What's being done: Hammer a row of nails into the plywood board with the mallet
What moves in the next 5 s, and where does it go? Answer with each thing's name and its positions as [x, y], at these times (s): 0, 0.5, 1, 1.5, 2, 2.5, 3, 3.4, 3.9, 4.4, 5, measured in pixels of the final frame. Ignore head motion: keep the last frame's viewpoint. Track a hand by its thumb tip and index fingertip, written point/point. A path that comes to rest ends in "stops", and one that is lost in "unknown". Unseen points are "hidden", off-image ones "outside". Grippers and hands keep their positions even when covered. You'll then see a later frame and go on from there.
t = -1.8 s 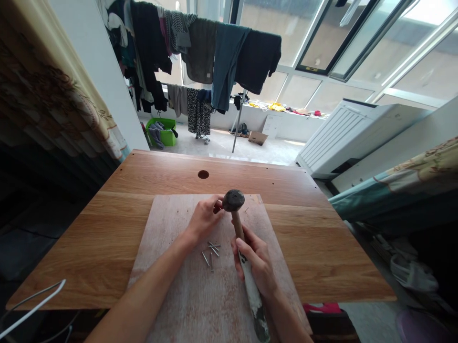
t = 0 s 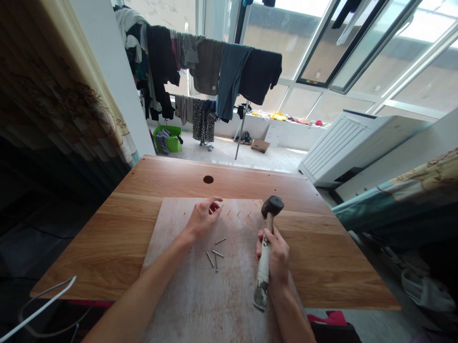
rubber mallet with white handle: [266, 250] [267, 249] [265, 250] [247, 255] [238, 256] [236, 257] [236, 259] [245, 250] [267, 253] stops
steel nail: [220, 241] [220, 241] [220, 241] [220, 241] [220, 241] [220, 241] [220, 241] [220, 241] [220, 241] [232, 234] [224, 224]
left hand: [220, 209]/[224, 204] [220, 209]/[222, 209] [220, 211]/[223, 212] [219, 212]/[222, 204] [218, 212]/[222, 201] [217, 212]/[222, 202] [215, 213]/[221, 205] [218, 212]/[221, 202] [218, 212]/[220, 204] [221, 242]/[227, 244] [211, 236]/[220, 235]
right hand: [264, 226]/[262, 235] [265, 227]/[262, 234] [262, 228]/[260, 236] [239, 232]/[232, 225] [231, 235]/[225, 224] [229, 237]/[223, 227] [227, 237]/[220, 226] [241, 230]/[238, 217] [263, 231]/[260, 237] stops

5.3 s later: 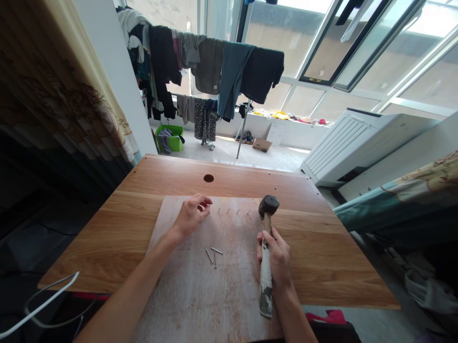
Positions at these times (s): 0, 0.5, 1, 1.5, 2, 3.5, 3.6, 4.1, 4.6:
rubber mallet with white handle: [266, 252] [267, 252] [264, 253] [230, 256] [227, 257] [236, 251] [239, 247] [254, 244] [254, 245]
steel nail: [217, 251] [217, 251] [217, 251] [217, 251] [217, 251] [217, 251] [217, 251] [225, 245] [203, 207]
left hand: [209, 207]/[212, 207] [208, 211]/[213, 209] [211, 211]/[214, 211] [208, 212]/[213, 203] [207, 212]/[212, 208] [210, 211]/[210, 204] [211, 213]/[208, 209] [222, 253]/[222, 253] [200, 208]/[204, 206]
right hand: [262, 229]/[260, 234] [263, 230]/[263, 236] [258, 230]/[255, 232] [221, 233]/[216, 225] [218, 233]/[212, 226] [231, 229]/[227, 224] [238, 227]/[235, 225] [255, 224]/[253, 231] [254, 225]/[255, 223]

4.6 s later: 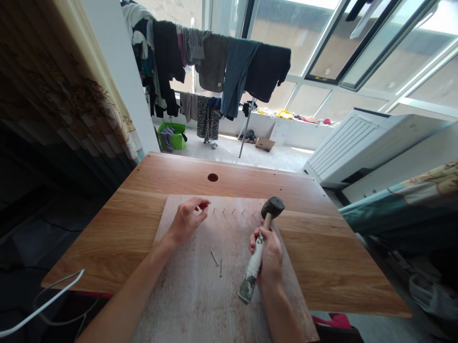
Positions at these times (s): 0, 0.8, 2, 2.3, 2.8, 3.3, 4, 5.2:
rubber mallet with white handle: [260, 246] [255, 248] [224, 255] [224, 255] [224, 256] [224, 258] [238, 245] [235, 247]
steel nail: [214, 258] [214, 258] [214, 258] [214, 258] [214, 258] [214, 258] hidden [197, 208]
left hand: [204, 208]/[209, 205] [205, 210]/[206, 211] [202, 212]/[204, 214] [202, 212]/[204, 213] [202, 213]/[203, 214] [202, 213]/[203, 215] [212, 257]/[217, 257] [197, 208]/[198, 207]
right hand: [260, 226]/[261, 223] [256, 223]/[253, 215] [221, 228]/[210, 223] [217, 229]/[208, 230] [217, 231]/[208, 230] [216, 232]/[207, 231] [237, 219]/[232, 226] [232, 221]/[225, 225]

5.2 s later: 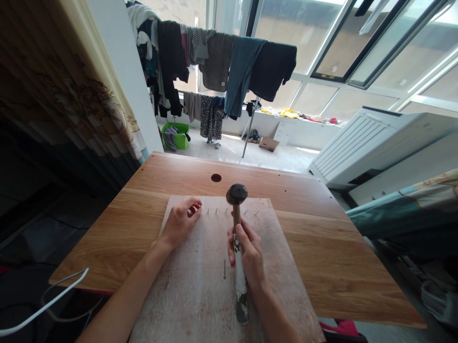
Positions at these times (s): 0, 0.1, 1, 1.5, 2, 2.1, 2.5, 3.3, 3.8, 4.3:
rubber mallet with white handle: [238, 250] [237, 250] [218, 258] [218, 259] [219, 260] [217, 260] [218, 260] [247, 246] stops
steel nail: [225, 270] [225, 270] hidden hidden hidden hidden hidden [232, 270] [191, 216] [190, 211]
left hand: [200, 209]/[201, 208] [200, 209]/[201, 208] [197, 212]/[199, 209] [197, 213]/[199, 208] [197, 212]/[197, 210] [196, 212]/[196, 212] [197, 213]/[197, 211] [224, 276]/[226, 273] [187, 221]/[193, 217] [189, 212]/[192, 215]
right hand: [236, 223]/[229, 227] [235, 224]/[228, 223] [209, 235]/[201, 228] [209, 235]/[201, 229] [208, 235]/[199, 228] [208, 236]/[198, 228] [209, 237]/[200, 230] [246, 221]/[243, 225] [244, 220]/[239, 218] [243, 222]/[239, 226]

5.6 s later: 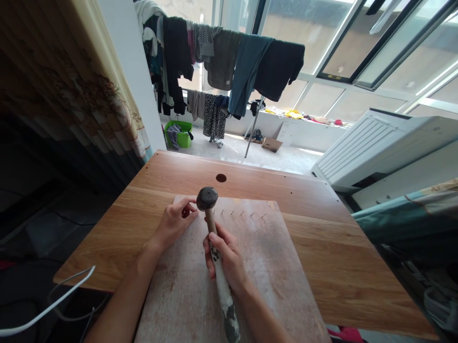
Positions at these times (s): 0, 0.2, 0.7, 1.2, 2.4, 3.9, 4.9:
rubber mallet with white handle: [217, 259] [214, 260] [210, 263] [211, 261] [214, 263] [249, 273] [249, 273]
plywood board: [227, 271] [227, 271] [227, 271] [227, 271] [227, 271] [232, 265] [322, 259]
left hand: [196, 211]/[198, 204] [195, 212]/[196, 208] [192, 212]/[192, 212] [192, 213]/[191, 212] [195, 212]/[197, 208] [186, 290]/[191, 263] [292, 273]/[290, 263]
right hand: [210, 233]/[201, 222] [206, 235]/[197, 223] [202, 238]/[193, 229] [202, 238]/[194, 230] [206, 238]/[200, 226] [298, 290]/[301, 270] [398, 278]/[397, 273]

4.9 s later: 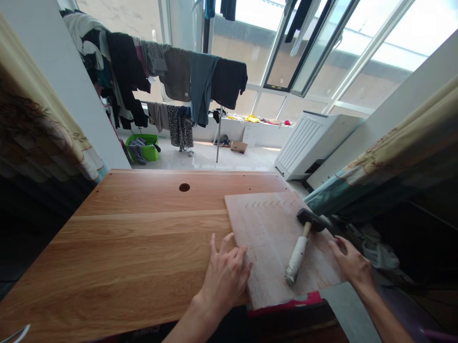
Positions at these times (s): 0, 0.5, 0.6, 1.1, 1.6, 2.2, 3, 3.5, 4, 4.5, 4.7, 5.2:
plywood board: [279, 243] [238, 257] [217, 263] [194, 271] stops
steel nail: [279, 202] [279, 202] [279, 202] [279, 202] [227, 216] hidden hidden hidden hidden hidden hidden hidden
steel nail: [266, 203] [266, 203] [266, 203] [266, 203] [266, 203] [266, 203] [208, 219] hidden hidden hidden hidden hidden
steel nail: [259, 204] [259, 204] [259, 204] [259, 204] [259, 204] [259, 204] [259, 204] [259, 204] [199, 219] hidden hidden hidden
steel nail: [253, 204] [253, 204] [253, 204] [253, 204] [253, 204] [253, 204] [253, 204] [253, 204] [253, 204] [189, 219] [188, 225] [188, 225]
steel nail: [248, 205] [248, 205] [248, 205] [248, 205] [248, 205] [248, 205] [248, 205] [248, 205] [182, 221] [171, 209] hidden hidden
steel nail: [242, 205] [242, 205] [242, 205] [242, 205] [242, 205] [242, 205] [172, 217] [168, 226] hidden hidden hidden hidden
steel nail: [236, 206] [236, 206] [236, 206] [236, 206] [162, 223] [162, 218] hidden hidden hidden hidden hidden hidden
left hand: [251, 263]/[250, 255] [184, 280]/[191, 265] [152, 295]/[161, 278] [121, 296]/[126, 280] [161, 223]/[161, 222] [162, 215]/[161, 216] [172, 213]/[172, 216] [170, 220]/[168, 221] [183, 218]/[184, 221] [170, 198]/[167, 209] [164, 213]/[159, 224] [174, 229]/[175, 228]
right hand: [330, 241]/[332, 237] [301, 256]/[300, 244] [284, 267]/[283, 253] [265, 253]/[265, 243] [227, 214]/[228, 217] [222, 213]/[221, 217] [210, 215]/[210, 221] [207, 214]/[206, 221] [200, 216]/[200, 223] [189, 217]/[191, 224] [189, 217]/[191, 224] [189, 211]/[189, 219]

